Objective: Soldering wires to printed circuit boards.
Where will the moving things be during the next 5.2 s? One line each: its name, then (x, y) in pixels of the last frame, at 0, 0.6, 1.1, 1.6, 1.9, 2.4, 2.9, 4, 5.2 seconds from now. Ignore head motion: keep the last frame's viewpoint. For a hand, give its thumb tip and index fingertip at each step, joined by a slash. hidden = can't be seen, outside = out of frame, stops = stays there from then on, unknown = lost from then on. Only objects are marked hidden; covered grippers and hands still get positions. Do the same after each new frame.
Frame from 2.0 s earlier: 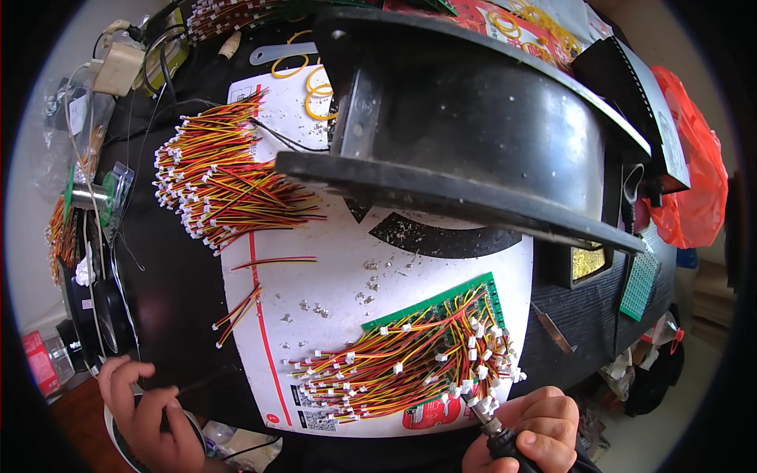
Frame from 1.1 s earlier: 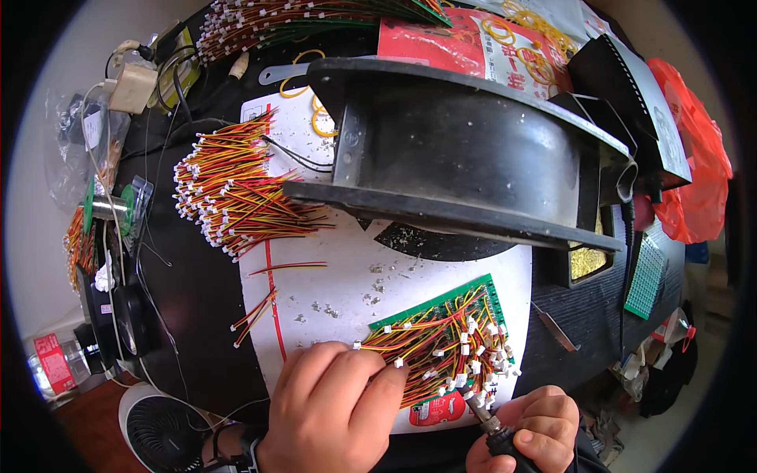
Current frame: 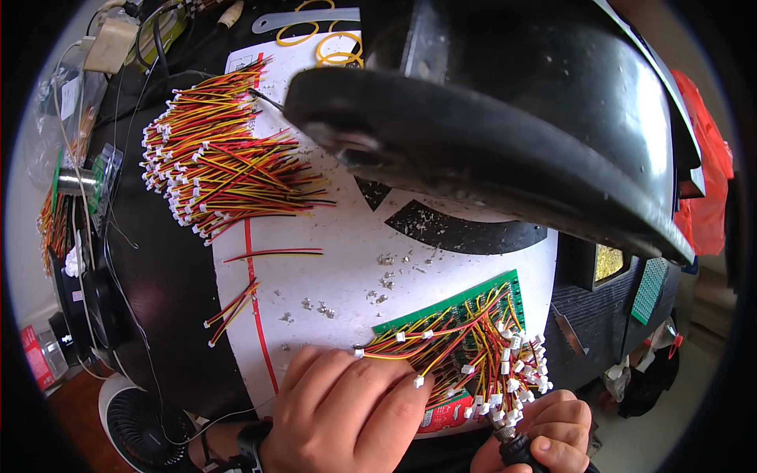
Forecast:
right hand: outside/(548, 443) outside/(551, 442) outside/(548, 439) (514, 471)/(550, 434) (514, 468)/(547, 433) (513, 470)/(547, 435) stops

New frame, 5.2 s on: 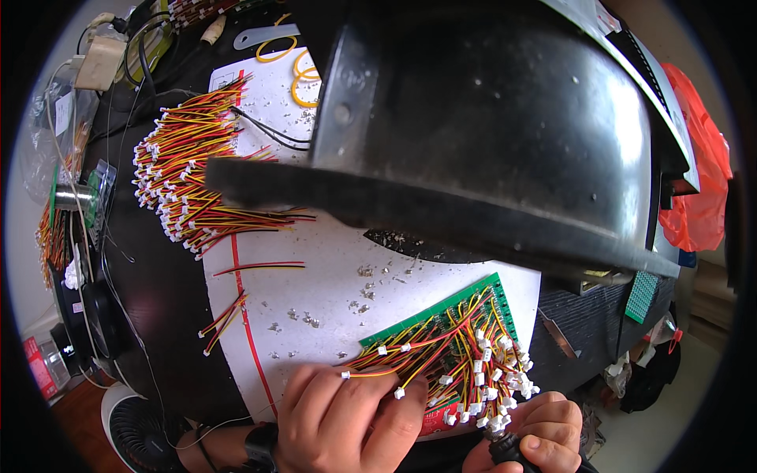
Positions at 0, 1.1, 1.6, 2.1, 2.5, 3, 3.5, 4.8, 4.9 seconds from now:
left hand: (398, 389)/(407, 377) (402, 381)/(394, 383) (400, 396)/(403, 387) (426, 394)/(425, 380) (417, 383)/(417, 374) (429, 390)/(424, 374) (417, 391)/(417, 381) stops

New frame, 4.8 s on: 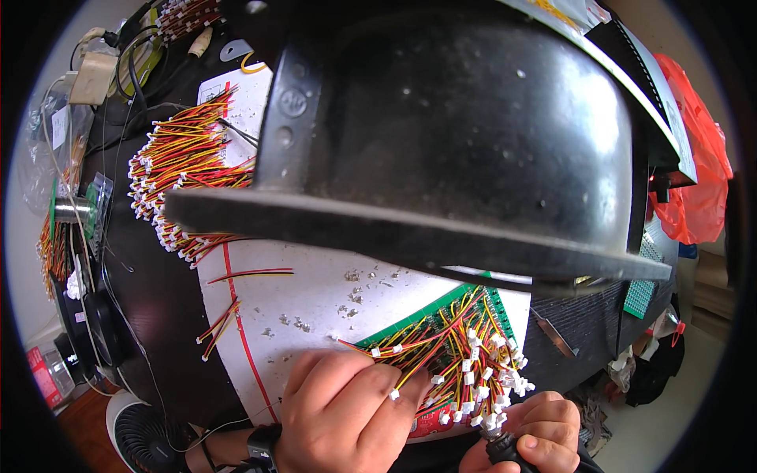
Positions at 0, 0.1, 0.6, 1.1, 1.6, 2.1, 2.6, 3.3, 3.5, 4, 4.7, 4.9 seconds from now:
soldering iron: (502, 448) (499, 444) (502, 452) (498, 445) (499, 445) (495, 446) (495, 446) (498, 457) (509, 462) (595, 426) (611, 400) (611, 407)
left hand: (407, 389)/(409, 381) (407, 389)/(409, 381) (411, 390)/(411, 383) (408, 391)/(413, 382) (407, 391)/(409, 383) (403, 389)/(407, 382) (403, 389)/(408, 383) (399, 391)/(406, 379) (406, 390)/(405, 381) (384, 392)/(393, 373) (349, 397)/(359, 398) (355, 404)/(368, 397)
right hand: (502, 466)/(536, 434) (502, 465)/(536, 433) (500, 471)/(534, 439) (503, 465)/(533, 433) (500, 464)/(533, 434) (495, 470)/(529, 433) (495, 469)/(530, 436) outside/(533, 468) outside outside/(625, 433) (582, 467)/(641, 420) (587, 467)/(643, 419)

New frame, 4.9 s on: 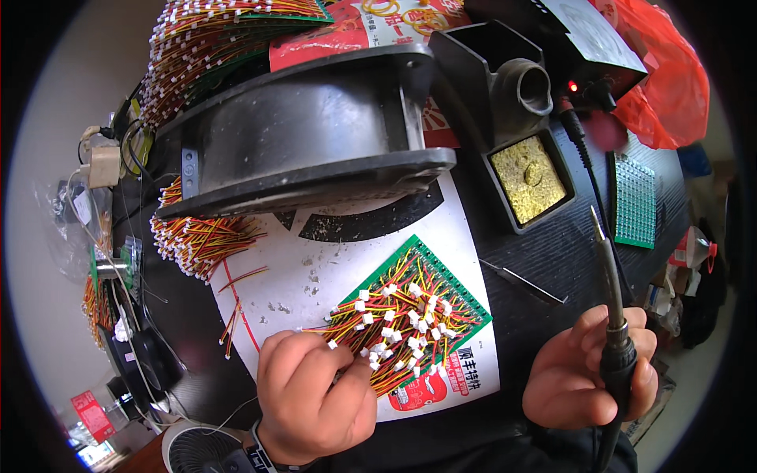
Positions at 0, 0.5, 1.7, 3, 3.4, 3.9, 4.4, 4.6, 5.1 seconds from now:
soldering iron: (616, 351) (630, 328) (640, 218) (585, 139) stops
green circuit board with soldered wires: (406, 316) (406, 308) (402, 327) (382, 348) (378, 345) (364, 349) stops
left hand: (347, 379)/(353, 370) (450, 358)/(436, 296) (432, 377)/(414, 354) (411, 389)/(367, 368) (405, 405)/(381, 385) (442, 426)/(451, 388) (447, 402)/(395, 325) (421, 400)/(377, 330) (392, 395)/(354, 337)
right hand: (595, 430)/(655, 361) (577, 414)/(643, 349) (586, 202)/(613, 162) (438, 385)/(408, 366) (421, 400)/(399, 384) (418, 410)/(396, 380) (436, 400)/(425, 367) (437, 394)/(423, 371) (446, 389)/(424, 371)

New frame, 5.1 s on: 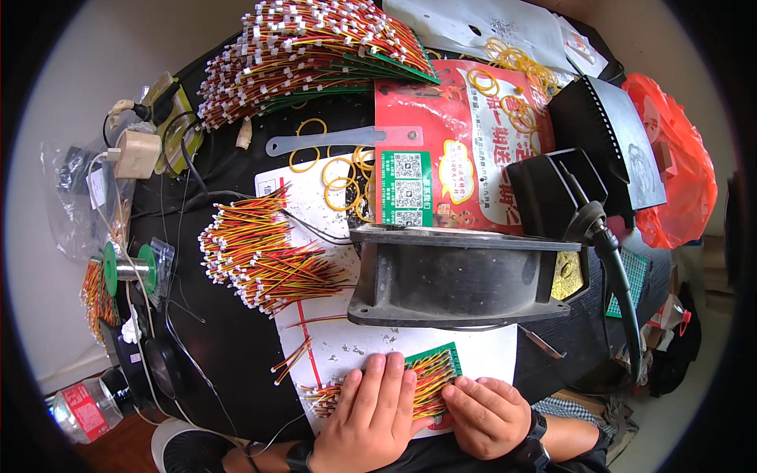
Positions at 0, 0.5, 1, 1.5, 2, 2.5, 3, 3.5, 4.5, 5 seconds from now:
green circuit board with soldered wires: (408, 383) (411, 384) (402, 381) (399, 377) (398, 374) (419, 378) (99, 438) (104, 262) (86, 296) (86, 296)
bare green circuit board: (633, 281) (633, 281) (633, 281) (633, 281) (633, 281) (633, 281) (633, 281) (633, 281) (633, 281) (617, 285)
strand of solder wire: (284, 427) (284, 427) (284, 427) (284, 427) (284, 427) (284, 427) (284, 427) (284, 427) (238, 416) (214, 409)
left hand: (426, 417)/(407, 372) (424, 415)/(411, 386) (395, 403)/(409, 380) (399, 404)/(405, 374) (396, 407)/(400, 374) (442, 428)/(420, 388) unknown
right hand: (464, 414)/(452, 400) (463, 414)/(453, 400) (487, 411)/(493, 395) (479, 411)/(485, 393) (467, 415)/(472, 397) (475, 426)/(486, 412) (444, 416)/(440, 414) (426, 416)/(425, 416) (508, 469)/(525, 469) (608, 318)/(625, 273)

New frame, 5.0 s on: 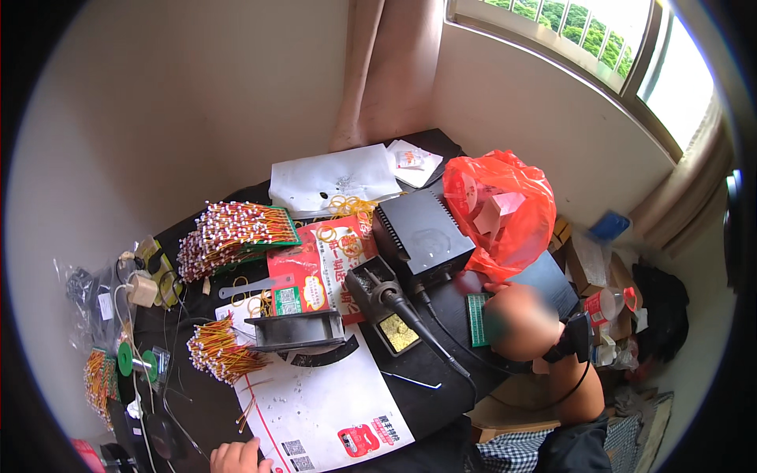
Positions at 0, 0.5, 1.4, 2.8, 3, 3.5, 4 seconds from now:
soldering iron: (418, 326) (418, 326) (418, 326) (431, 307) (423, 316) (512, 317) (461, 354)
bare green circuit board: (485, 319) (534, 298) (314, 409) stops
strand of solder wire: (199, 447) (211, 454) (188, 435) (204, 446) (199, 448) (205, 448) (199, 447)
small bunch of loose red-yellow wires: (246, 413) (246, 413) (246, 413) (267, 386) (266, 390) (265, 385) (260, 385)
left hand: (264, 461)/(256, 445) (265, 457)/(266, 453) (234, 426)/(238, 429) (254, 406)/(252, 404) (250, 406)/(249, 403) (250, 404)/(248, 401) (243, 400)/(240, 396)
right hand: (499, 345)/(489, 308) (532, 349)/(539, 288) outside (432, 315)/(423, 297) (425, 311)/(412, 305) (522, 303)/(513, 295) (503, 363)/(488, 341)

